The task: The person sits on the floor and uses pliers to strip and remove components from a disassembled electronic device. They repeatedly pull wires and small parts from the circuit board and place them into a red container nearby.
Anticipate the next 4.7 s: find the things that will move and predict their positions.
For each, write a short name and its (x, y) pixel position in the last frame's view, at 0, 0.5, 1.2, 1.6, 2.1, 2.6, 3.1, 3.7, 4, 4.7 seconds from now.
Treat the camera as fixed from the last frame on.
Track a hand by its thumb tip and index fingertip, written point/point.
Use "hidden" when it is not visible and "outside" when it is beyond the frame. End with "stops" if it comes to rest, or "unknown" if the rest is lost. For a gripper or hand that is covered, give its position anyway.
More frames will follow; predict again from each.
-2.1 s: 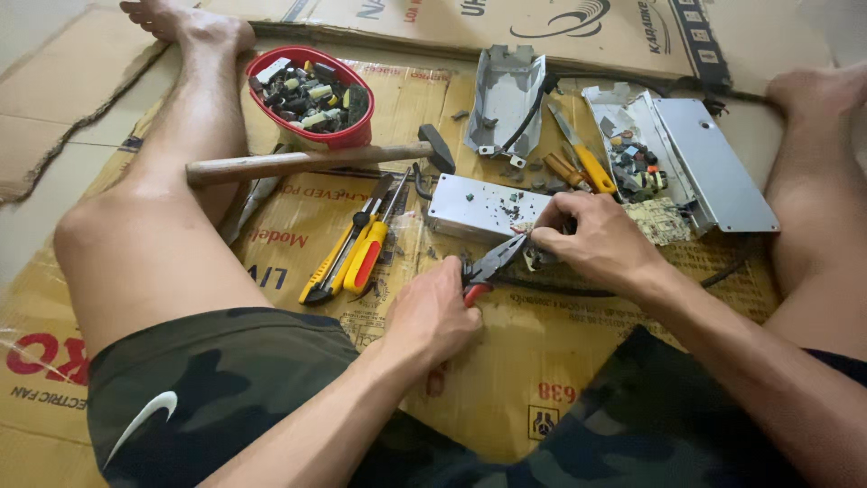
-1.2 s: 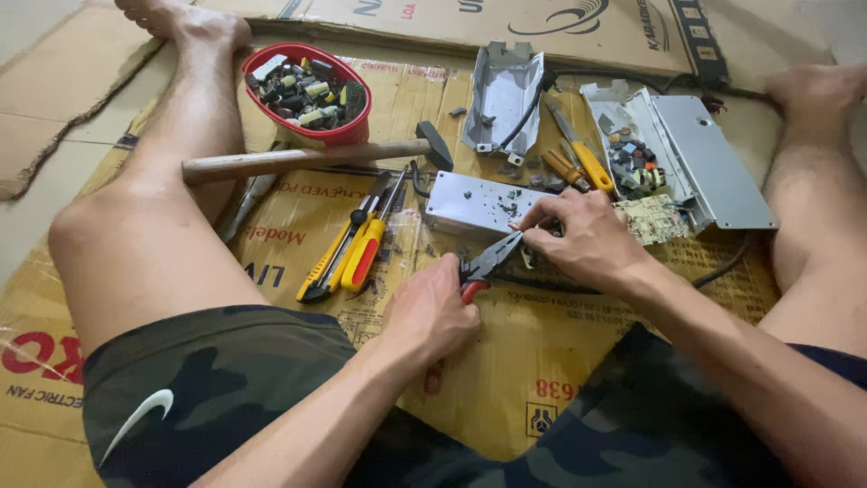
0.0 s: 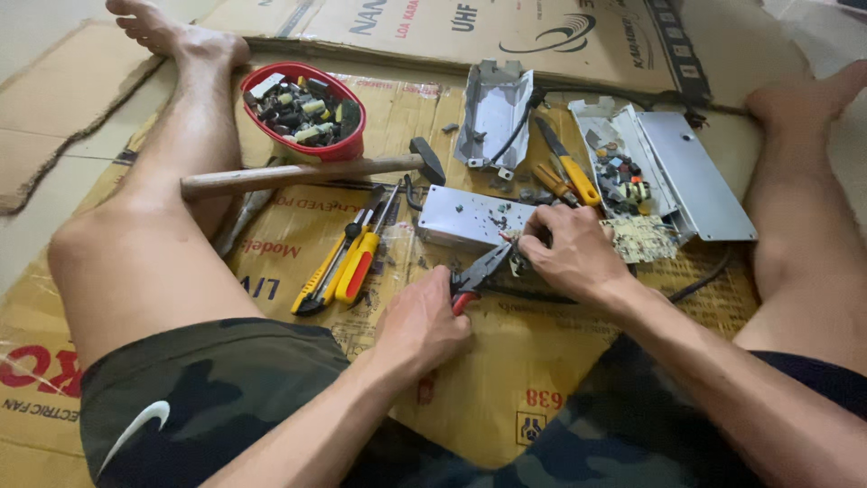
red-handled pliers: (467, 282) (471, 290) (467, 256) (470, 254) (467, 258) (473, 264) (471, 266) (474, 261) (475, 278) (477, 297)
cream circuit board: (623, 241) (633, 249) (551, 258) (550, 259) (549, 258) (550, 259) (551, 257) (551, 261) (549, 257) (548, 253)
left hand: (461, 319)/(451, 309) (461, 314)/(454, 307) (432, 268)/(436, 248) (432, 264)/(434, 246) (431, 270)/(429, 260) (438, 290)/(438, 266) (451, 300)/(444, 273) (438, 279)/(442, 258) (458, 324)/(447, 291) (492, 327)/(485, 316)
right hand: (526, 240)/(529, 245) (532, 237)/(536, 244) (552, 214)/(563, 212) stops

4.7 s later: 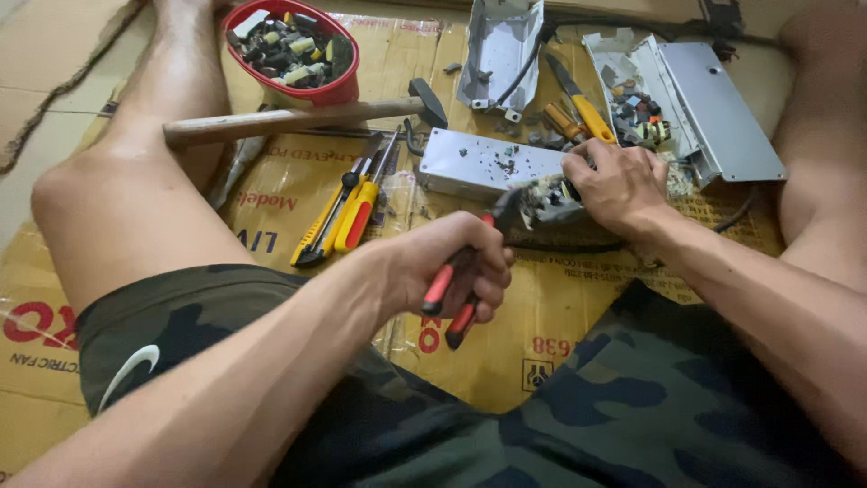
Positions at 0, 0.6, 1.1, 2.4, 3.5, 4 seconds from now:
red-handled pliers: (481, 237) (476, 232) (412, 266) (483, 234) stops
cream circuit board: (558, 198) (557, 190) (653, 185) (649, 191) (657, 186) (659, 184)
left hand: (497, 268)/(490, 258) (468, 271)/(455, 253) (518, 217)/(504, 201) (474, 256)/(474, 232) (484, 255)/(480, 223) (484, 255)/(480, 221)
right hand: (566, 153)/(573, 160) (561, 150)/(577, 145) (517, 191)/(531, 189) (531, 163)/(536, 157) (523, 189)/(521, 183) (517, 191)/(527, 185)

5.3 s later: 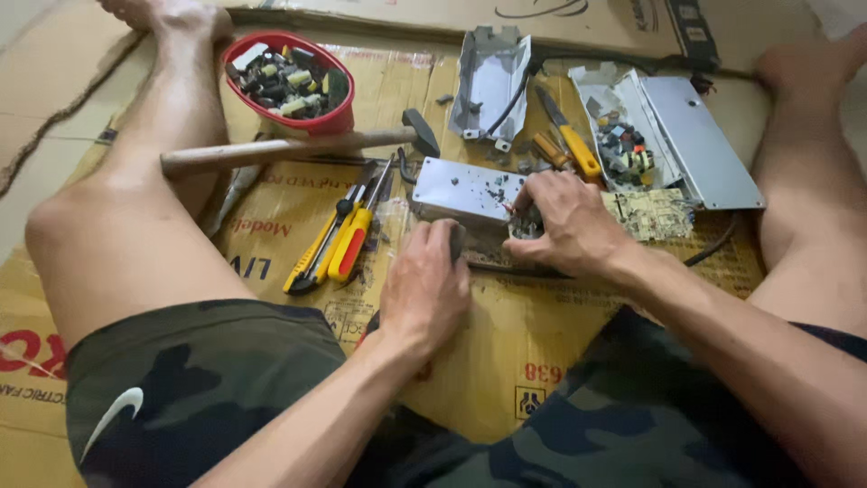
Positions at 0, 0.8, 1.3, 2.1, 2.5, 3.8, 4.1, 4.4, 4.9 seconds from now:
red-handled pliers: (454, 247) (428, 284) (405, 252) (436, 258) (435, 263) (480, 232) (511, 252) (535, 248) (526, 246)
cream circuit board: (629, 217) (643, 208) (644, 214) (649, 223) (648, 226) (564, 239) stops
closed silver metal box: (477, 191) (477, 191) (482, 202) (483, 242) (482, 247) (524, 238) stops
left hand: (456, 265)/(452, 234) (413, 314)/(404, 282) (401, 277)/(391, 281) (429, 299)/(431, 290) (427, 296)/(434, 286) (458, 237)/(454, 221) (486, 268)/(461, 261) (527, 271)/(493, 281) (488, 275)/(487, 238)
right hand: (504, 250)/(526, 217) (522, 222)/(533, 191) (530, 249)/(538, 190) (530, 257)/(541, 227) (529, 256)/(546, 226) (570, 203)/(568, 203) stops

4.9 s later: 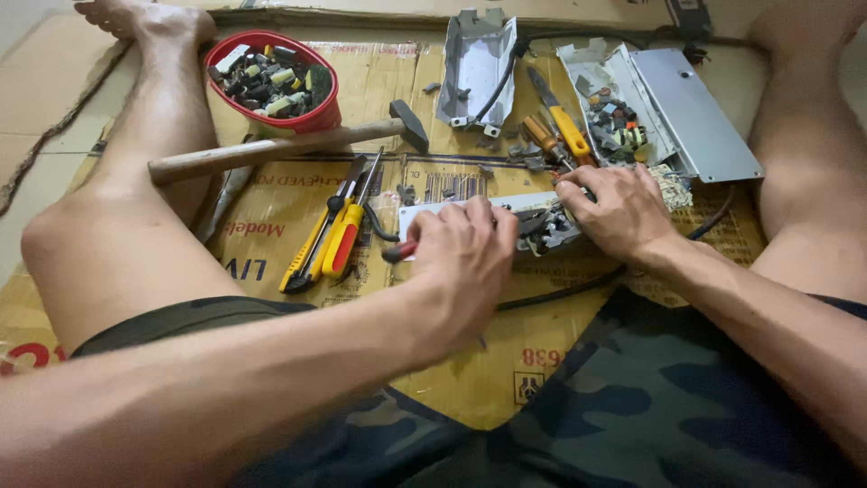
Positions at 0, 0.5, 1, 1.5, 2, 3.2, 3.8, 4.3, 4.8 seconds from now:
red-handled pliers: (515, 228) (502, 240) (519, 234) (500, 221) (488, 231) (493, 214) (509, 219) (515, 226) (501, 246)
left hand: (478, 260)/(475, 222) (474, 266)/(465, 246) (504, 263)/(478, 242) (469, 248)/(475, 216) (466, 263)/(457, 265) (457, 216)/(479, 196) (469, 233)/(488, 219) (505, 256)/(489, 267) (521, 256)/(519, 273)
right hand: (558, 184)/(561, 186) (556, 181)/(560, 184) (559, 181)/(562, 186) (559, 180)/(564, 184) (555, 180)/(561, 186) (560, 183)/(562, 187) (558, 186)/(563, 189) (559, 183)/(563, 190) (562, 178)/(575, 203)

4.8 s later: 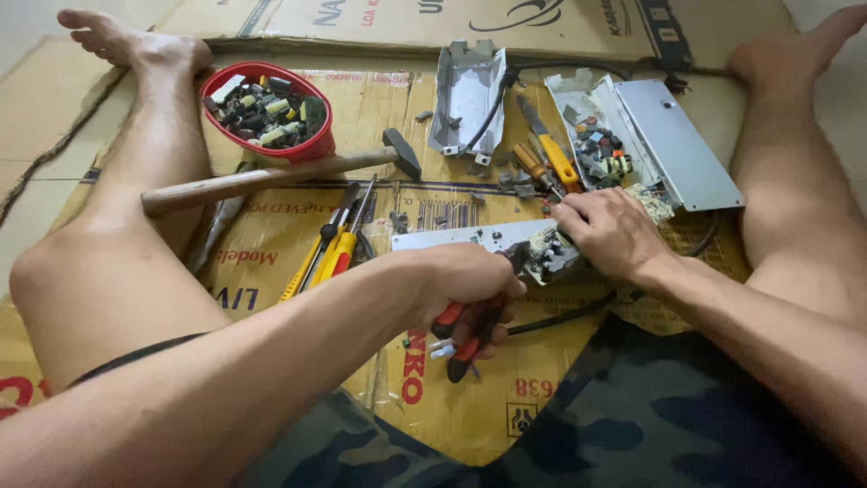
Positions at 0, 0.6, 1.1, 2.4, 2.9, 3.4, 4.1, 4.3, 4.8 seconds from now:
red-handled pliers: (496, 282) (505, 278) (503, 268) (481, 261) (497, 262) (480, 259) (482, 264) (512, 269) (501, 302)
left hand: (515, 292)/(514, 308) (508, 309)/(496, 311) (468, 297)/(476, 265) (449, 282)/(471, 251) (465, 286)/(470, 262) (475, 280)/(486, 243) (476, 286)/(487, 243) (507, 305)/(491, 284) (525, 310)/(521, 316)

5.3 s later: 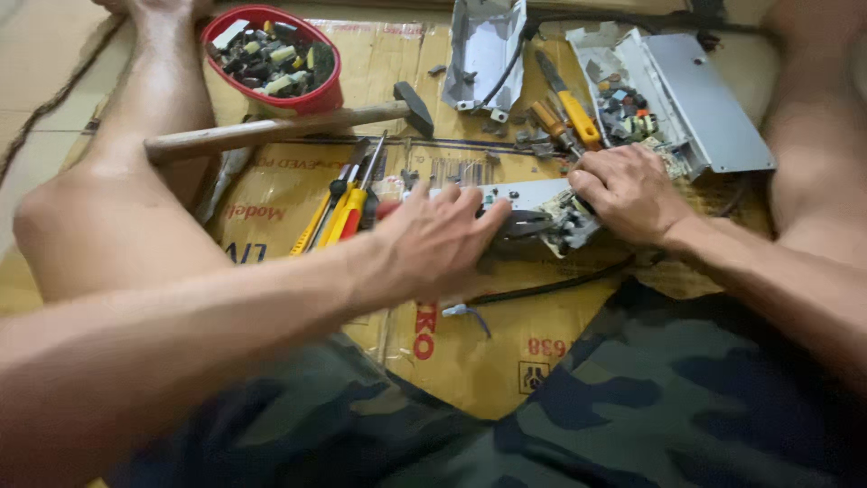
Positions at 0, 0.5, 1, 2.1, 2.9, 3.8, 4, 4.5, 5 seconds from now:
red-handled pliers: (503, 221) (491, 217) (487, 205) (492, 205) (492, 214) (504, 219) (511, 224) (508, 224) (516, 235)
left hand: (474, 244)/(495, 210) (452, 228)/(483, 203) (455, 208)/(466, 190) (462, 216)/(479, 193) (464, 211)/(475, 199) (474, 219)/(467, 213) (488, 245)/(475, 250) (473, 237)/(472, 225) (495, 260)/(488, 268)

